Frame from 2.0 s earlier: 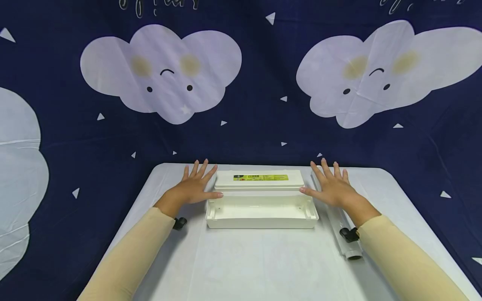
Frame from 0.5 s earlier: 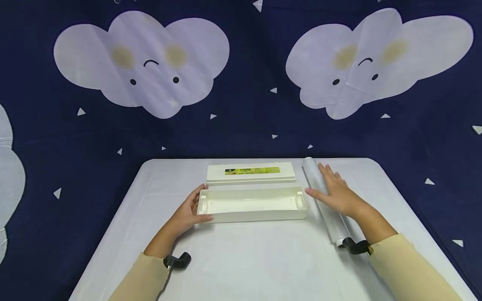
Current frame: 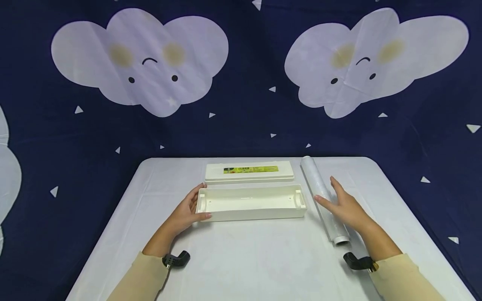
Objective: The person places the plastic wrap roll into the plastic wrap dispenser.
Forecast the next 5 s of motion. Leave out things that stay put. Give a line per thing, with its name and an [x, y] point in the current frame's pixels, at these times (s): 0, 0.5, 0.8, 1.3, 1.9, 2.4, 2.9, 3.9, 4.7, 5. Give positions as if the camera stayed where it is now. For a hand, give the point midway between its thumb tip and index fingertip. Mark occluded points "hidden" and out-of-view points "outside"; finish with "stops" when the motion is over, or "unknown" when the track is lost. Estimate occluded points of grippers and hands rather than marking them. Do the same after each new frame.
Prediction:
plastic wrap roll: [322, 198] [322, 198] [322, 198] [323, 198] [323, 198] [323, 195] [321, 189] [301, 183] [290, 187] [286, 188]
right hand: [326, 186] [325, 195] [324, 196] [325, 197] [326, 196] [326, 193] [323, 186] [305, 182] [294, 186] [290, 188]

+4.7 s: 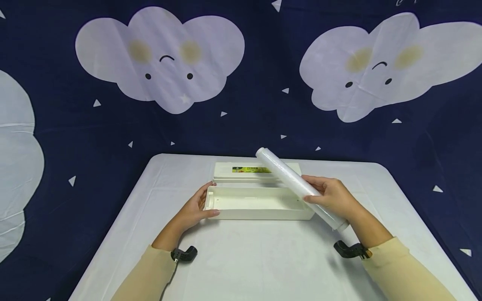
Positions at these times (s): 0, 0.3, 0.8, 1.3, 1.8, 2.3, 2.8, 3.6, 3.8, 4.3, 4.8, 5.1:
plastic wrap roll: [300, 188] [297, 190] [290, 192] [282, 194] [275, 193] [269, 193] [264, 196] [261, 198] stops
right hand: [304, 188] [299, 190] [293, 192] [285, 193] [282, 194] [276, 194] [272, 196] [267, 198] stops

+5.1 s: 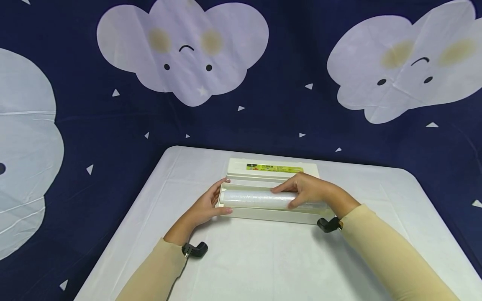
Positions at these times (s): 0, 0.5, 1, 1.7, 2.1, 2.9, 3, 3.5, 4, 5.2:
right hand: [281, 201] [281, 201] [281, 202] [281, 203] [281, 203] [280, 203] [280, 203] [286, 195] [325, 185] [326, 204]

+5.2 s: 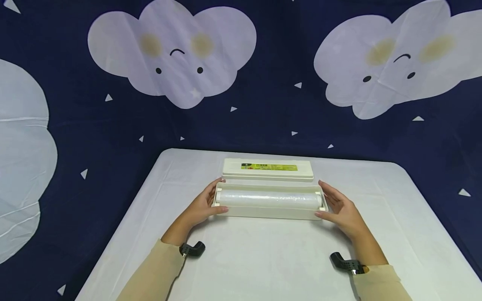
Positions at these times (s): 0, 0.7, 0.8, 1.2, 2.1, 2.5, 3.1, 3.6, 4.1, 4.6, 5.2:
left hand: [225, 194] [225, 194] [225, 194] [225, 194] [219, 179] [219, 168] [224, 164] [226, 165] [233, 168] stops

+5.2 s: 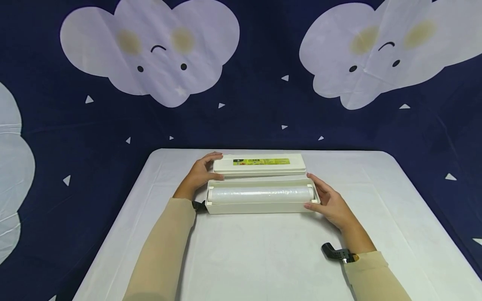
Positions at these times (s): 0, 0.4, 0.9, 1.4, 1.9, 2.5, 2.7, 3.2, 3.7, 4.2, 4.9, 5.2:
right hand: [308, 190] [308, 191] [307, 190] [308, 190] [315, 178] [305, 161] [303, 159] [297, 161] [298, 162] [300, 162] [301, 164] [303, 166]

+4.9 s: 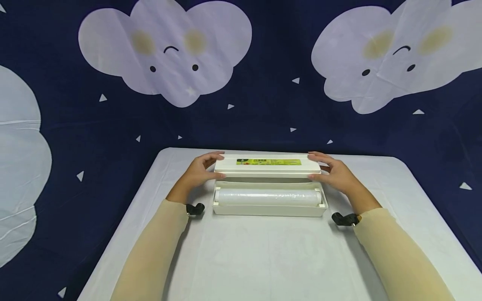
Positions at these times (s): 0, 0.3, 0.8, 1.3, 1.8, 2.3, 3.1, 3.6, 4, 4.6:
white dispenser lid with green label: [267, 163] [269, 165] [268, 172] [269, 179] [268, 186] [269, 189] stops
left hand: [225, 168] [224, 169] [221, 177] [221, 184] [221, 191] [221, 195] [223, 200] [223, 197] stops
right hand: [310, 167] [312, 169] [314, 176] [316, 184] [316, 192] [316, 196] [318, 200] [319, 198] [318, 194] [316, 194]

